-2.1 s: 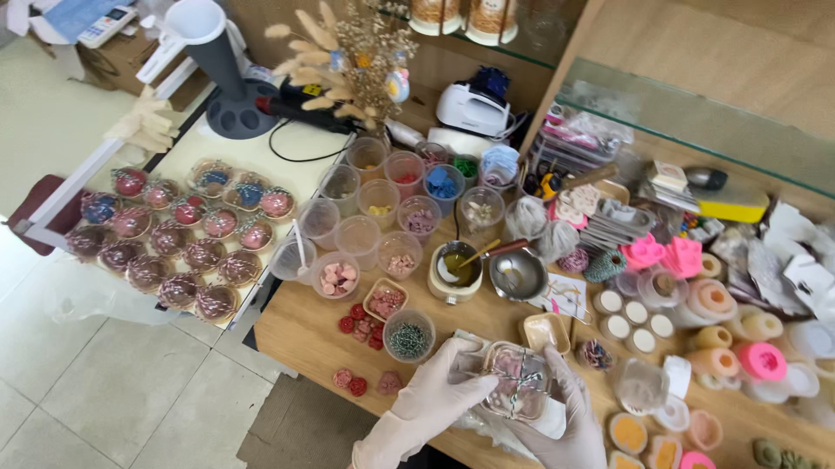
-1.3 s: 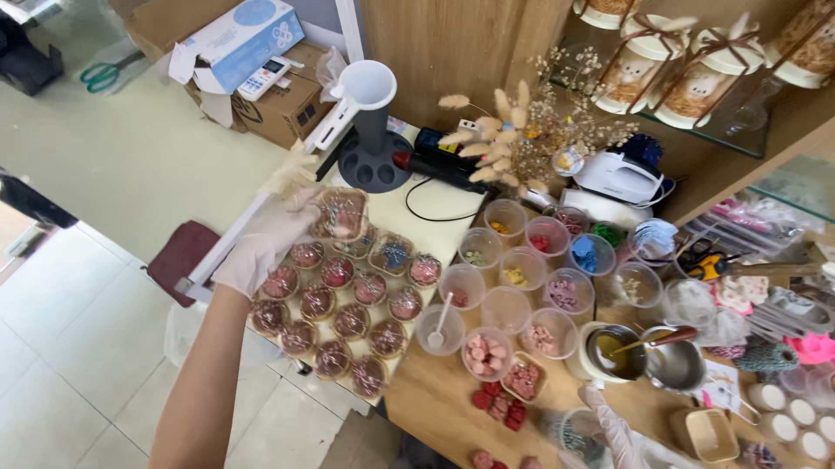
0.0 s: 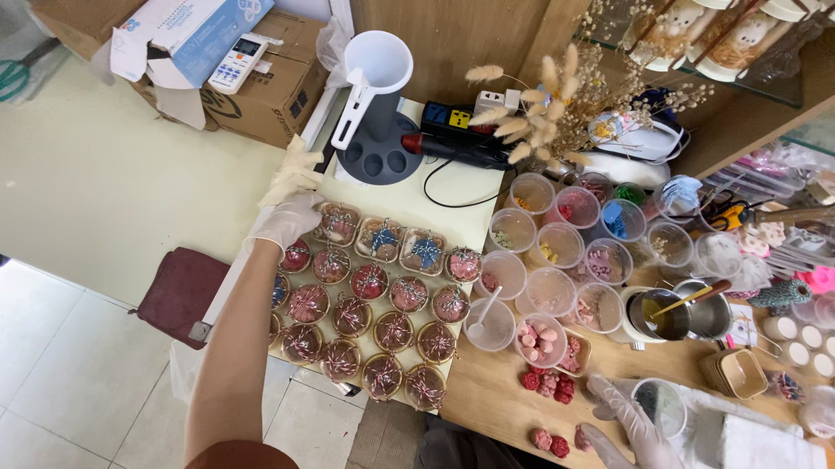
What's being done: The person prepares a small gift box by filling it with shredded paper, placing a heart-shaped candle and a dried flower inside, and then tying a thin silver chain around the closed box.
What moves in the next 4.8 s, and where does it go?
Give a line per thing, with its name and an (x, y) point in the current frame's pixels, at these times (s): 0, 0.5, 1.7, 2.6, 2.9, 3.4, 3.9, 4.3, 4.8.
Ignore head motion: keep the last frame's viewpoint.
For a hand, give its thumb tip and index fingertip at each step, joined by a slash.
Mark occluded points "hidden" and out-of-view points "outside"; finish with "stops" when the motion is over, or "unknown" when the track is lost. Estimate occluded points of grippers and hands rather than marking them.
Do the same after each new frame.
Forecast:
left hand: (316, 214)/(323, 199) (412, 250)/(408, 200) (421, 275)/(438, 217) (432, 278)/(456, 231) (429, 277)/(448, 236) (425, 275)/(447, 227) (431, 262)/(445, 230) (441, 235)/(439, 210) (475, 212)/(463, 210)
right hand: (585, 432)/(596, 380) (585, 442)/(596, 392) (581, 436)/(587, 394) (588, 434)/(593, 393) (540, 344)/(550, 315) (514, 311)/(522, 275) (480, 287)/(491, 250) (501, 293)/(519, 264) (609, 410)/(622, 379)

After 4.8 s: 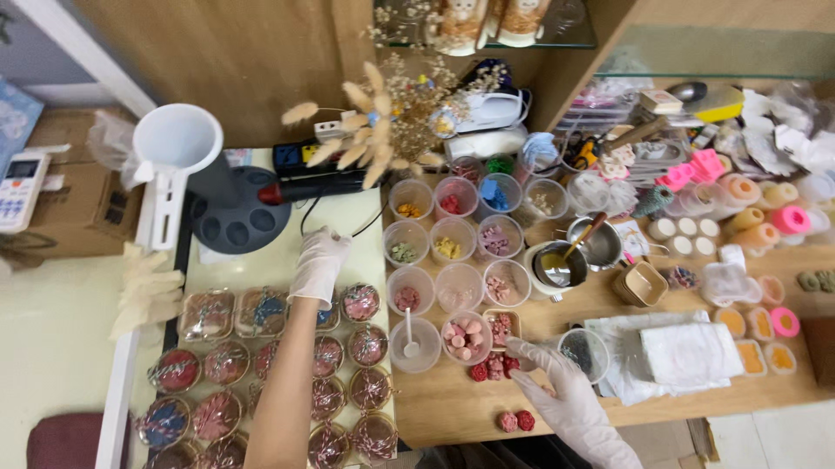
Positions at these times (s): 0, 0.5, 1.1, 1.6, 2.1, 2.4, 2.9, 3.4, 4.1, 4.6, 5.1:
square kraft paper tray: (645, 283) (645, 283) (645, 283) (698, 274) (695, 357) (708, 367) (686, 358) stops
left hand: (344, 235)/(334, 237) (440, 266)/(413, 254) (631, 418)/(625, 397) (758, 404)/(713, 381) outside/(762, 468) outside outside outside/(832, 452) outside outside outside
right hand: (516, 379)/(516, 344) (726, 331)/(726, 306) (600, 336)/(613, 284) (689, 296)/(705, 242) (734, 384)/(715, 329) (796, 420)/(794, 351) outside outside outside outside outside

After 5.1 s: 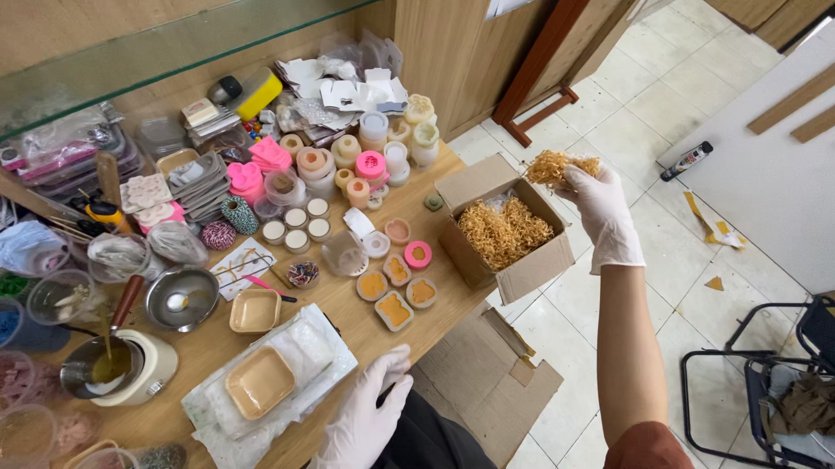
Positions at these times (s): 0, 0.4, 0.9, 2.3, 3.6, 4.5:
clump of tan shredded paper: (558, 169) (396, 307) (291, 374) (251, 390) stops
left hand: (409, 382)/(405, 355) (385, 339)/(368, 303) (272, 386)/(266, 374) (240, 406)/(225, 380) (292, 420)/(256, 380) (265, 438)/(233, 407)
right hand: (569, 165)/(562, 159) (397, 310)/(388, 288) (299, 369)/(295, 347) (259, 378)/(253, 367) (272, 363)/(272, 345) (261, 384)/(252, 375)

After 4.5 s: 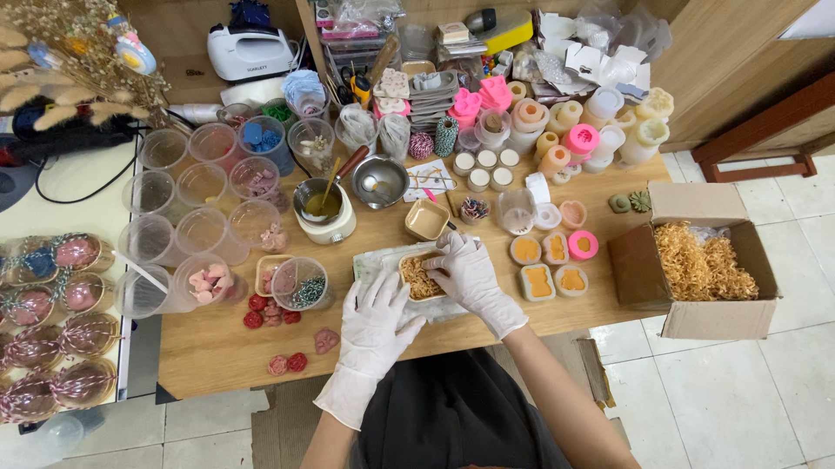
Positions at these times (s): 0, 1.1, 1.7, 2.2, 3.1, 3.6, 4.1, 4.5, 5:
pink heart-shaped candle: (326, 340) (326, 340) (326, 340) (326, 340) (326, 348) (403, 336) (419, 280) stops
left hand: (421, 320)/(407, 284) (436, 317)/(413, 288) (432, 355)/(418, 335) (276, 401)/(248, 390) (327, 363)/(304, 340) (400, 359)/(381, 319) (416, 295)/(414, 258) (417, 294)/(410, 260) (406, 305)/(407, 284)
right hand: (430, 278)/(427, 267) (440, 287)/(422, 270) (424, 289)/(417, 274) (435, 295)/(430, 273) (419, 302)/(414, 283) (485, 286)/(487, 269) (497, 290)/(496, 271) (493, 285)/(492, 266) (505, 164)/(508, 159)

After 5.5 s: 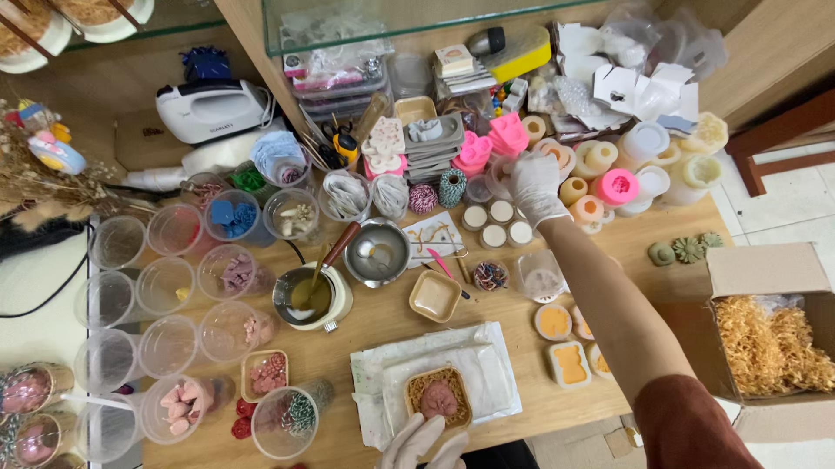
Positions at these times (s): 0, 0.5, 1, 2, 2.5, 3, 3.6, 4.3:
small pinkish-brown dried flower: hidden (507, 175) (507, 238) (453, 424) stops
left hand: (457, 460)/(455, 443) outside/(466, 463) (427, 461)/(391, 421) (447, 455)/(407, 412) (446, 454)/(407, 412) (446, 453)/(413, 412) (440, 463)/(410, 420) outside/(392, 438)
right hand: (504, 175)/(510, 172) (507, 167)/(512, 164) (526, 252)/(530, 239) (459, 433)/(464, 418) (463, 434)/(470, 418) (463, 436)/(467, 415) (457, 414)/(447, 391) (451, 429)/(446, 408)

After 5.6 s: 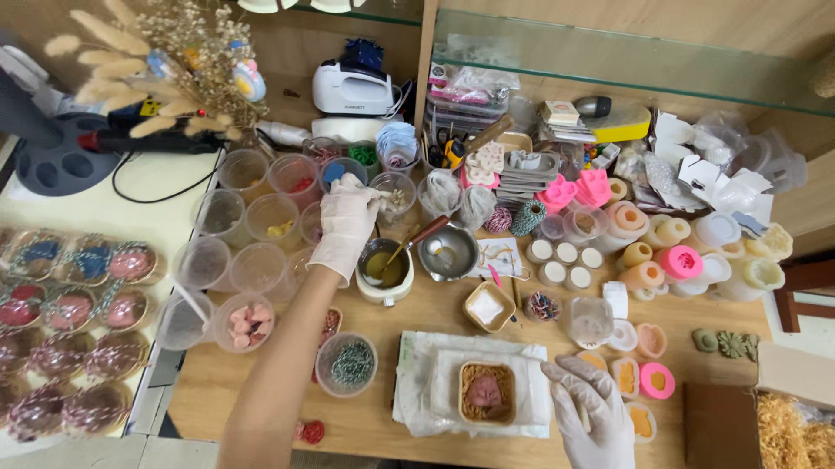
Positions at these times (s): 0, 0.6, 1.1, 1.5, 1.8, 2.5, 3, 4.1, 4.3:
small white dried flower: hidden hidden (399, 192) (490, 292) (511, 318) (563, 346) (548, 357) (487, 387) (478, 378)
small white dried flower: hidden hidden hidden hidden hidden (400, 184) (463, 286) (470, 447) (467, 455)
left hand: (376, 201)/(375, 198) (390, 189)/(384, 187) (379, 160)/(385, 164) (473, 273)/(492, 274) (453, 254)/(465, 249) (393, 187)/(387, 182) (412, 294)/(430, 288) (443, 448)/(446, 439) (454, 461)/(454, 440)
right hand: (555, 389)/(551, 373) (548, 359)/(548, 346) (532, 380)/(531, 359) (525, 310)/(519, 280) (533, 324)/(534, 309) (586, 353)/(590, 338) (555, 392)/(549, 365) (503, 404)/(503, 391) (495, 390)/(494, 378)

